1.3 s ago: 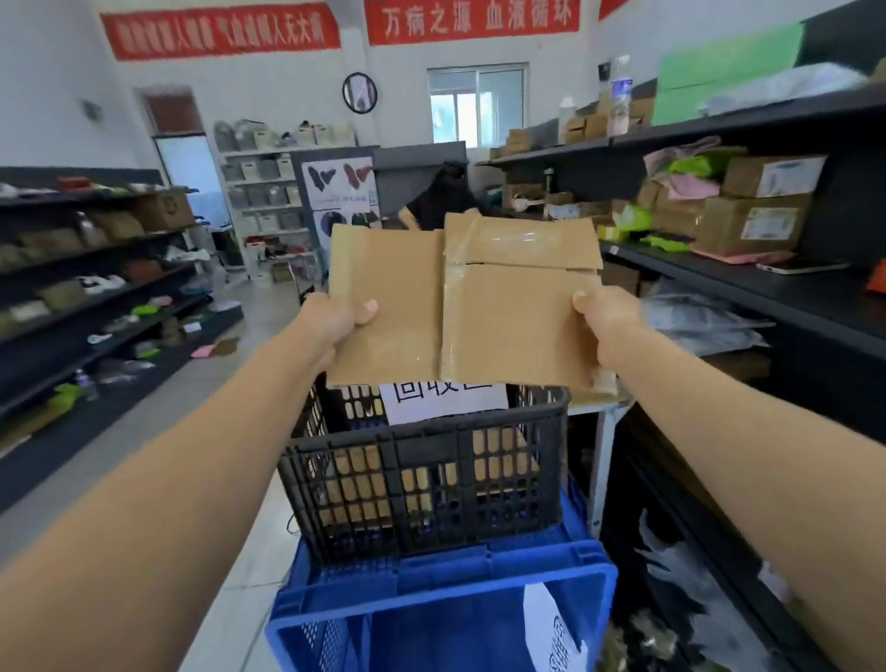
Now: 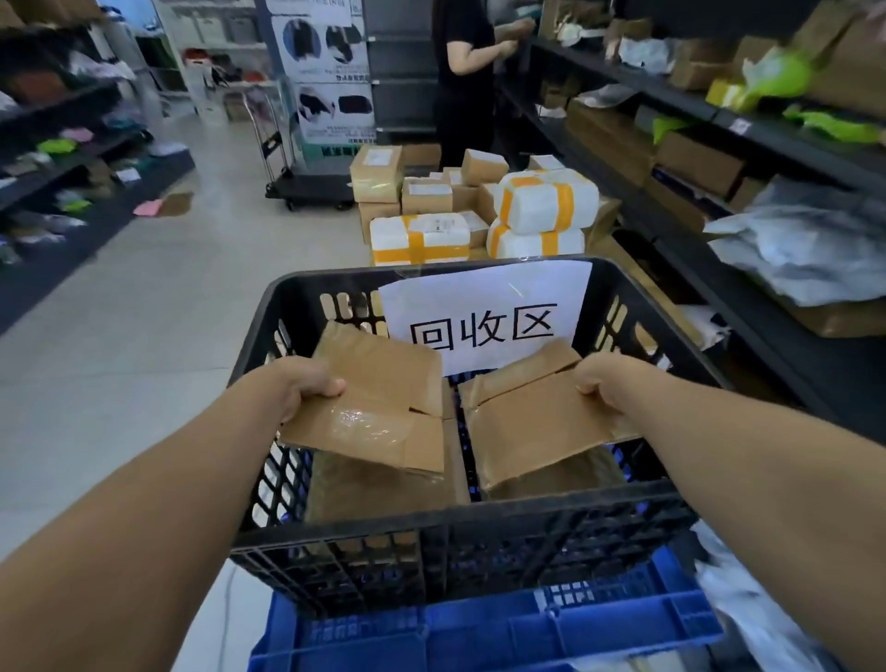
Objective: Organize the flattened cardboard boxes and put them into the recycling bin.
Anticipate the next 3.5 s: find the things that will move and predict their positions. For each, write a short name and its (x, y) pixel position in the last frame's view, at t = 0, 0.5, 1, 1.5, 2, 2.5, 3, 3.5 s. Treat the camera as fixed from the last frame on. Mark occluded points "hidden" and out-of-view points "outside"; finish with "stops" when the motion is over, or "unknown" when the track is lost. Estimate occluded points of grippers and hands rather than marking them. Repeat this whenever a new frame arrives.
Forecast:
flattened brown cardboard box: hidden hidden (436, 411) (518, 410) (541, 435) (537, 438) (541, 428) (547, 425)
flattened brown cardboard box: hidden hidden (550, 444) (550, 487) hidden hidden hidden hidden

